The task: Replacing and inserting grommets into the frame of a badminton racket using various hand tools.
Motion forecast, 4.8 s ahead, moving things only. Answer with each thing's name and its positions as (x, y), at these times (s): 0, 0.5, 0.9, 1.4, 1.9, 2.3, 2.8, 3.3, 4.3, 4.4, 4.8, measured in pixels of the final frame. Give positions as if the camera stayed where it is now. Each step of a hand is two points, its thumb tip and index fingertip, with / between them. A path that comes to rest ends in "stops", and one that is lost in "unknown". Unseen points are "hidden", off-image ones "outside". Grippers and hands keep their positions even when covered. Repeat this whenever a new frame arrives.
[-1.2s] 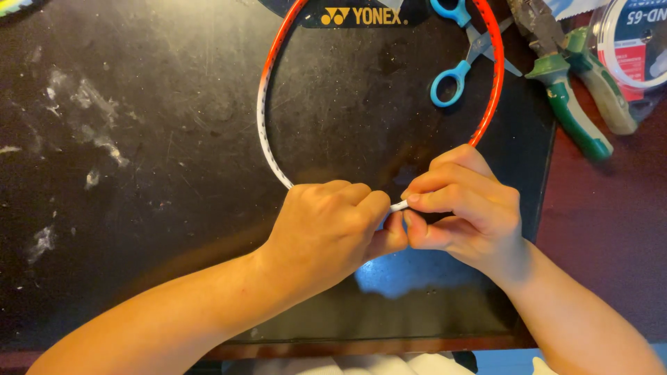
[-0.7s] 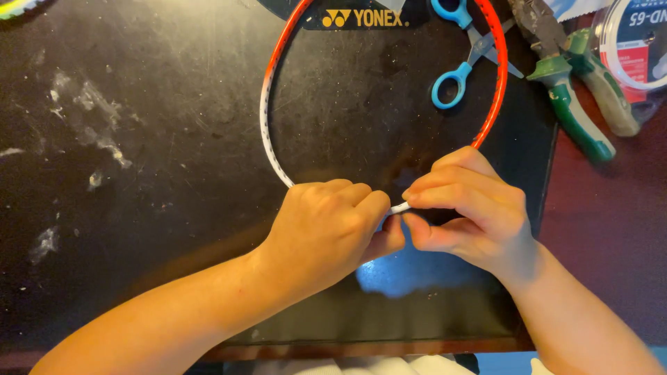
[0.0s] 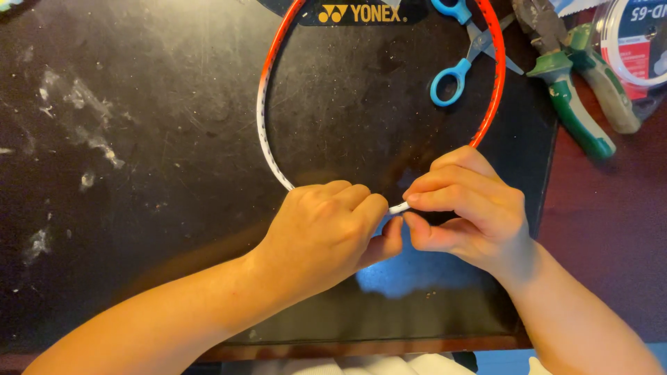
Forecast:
red and white badminton racket frame: (397, 208) (397, 215) (396, 220) stops
white plastic floss pick: hidden hidden hidden hidden hidden (406, 180) (406, 180) (406, 180) (406, 180) (425, 193) (436, 217)
left hand: (392, 223)/(363, 226) (365, 241)/(362, 238) (364, 238)/(374, 209) (368, 232)/(372, 206) (368, 232)/(370, 210) (371, 245)/(362, 246) (385, 235)/(362, 245) (390, 239)/(363, 244) (385, 237)/(362, 243) (387, 238)/(362, 243) (389, 230)/(363, 240)
right hand: (401, 216)/(418, 198) (404, 220)/(413, 197) (404, 225)/(410, 201) (403, 233)/(407, 205) (402, 232)/(402, 207) (403, 233)/(404, 202) (400, 225)/(400, 200) (390, 225)/(397, 210) (460, 207)/(471, 178) (443, 212)/(448, 186) (454, 232)/(459, 217)

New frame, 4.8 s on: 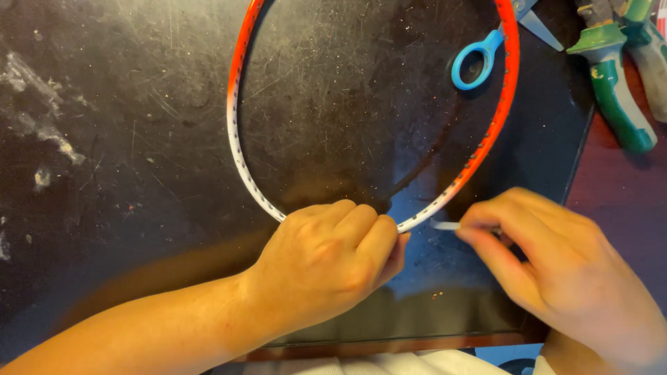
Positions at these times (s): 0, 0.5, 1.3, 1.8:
red and white badminton racket frame: (406, 225) (416, 232) stops
white plastic floss pick: (459, 226) (442, 246) (442, 243) (435, 239)
left hand: (400, 237)/(370, 249) (414, 240)/(376, 258) (418, 248)/(380, 257) (417, 246)/(380, 259)
right hand: (474, 235)/(481, 219) (461, 274)/(465, 240) (460, 271)/(467, 239) (439, 253)/(450, 225)

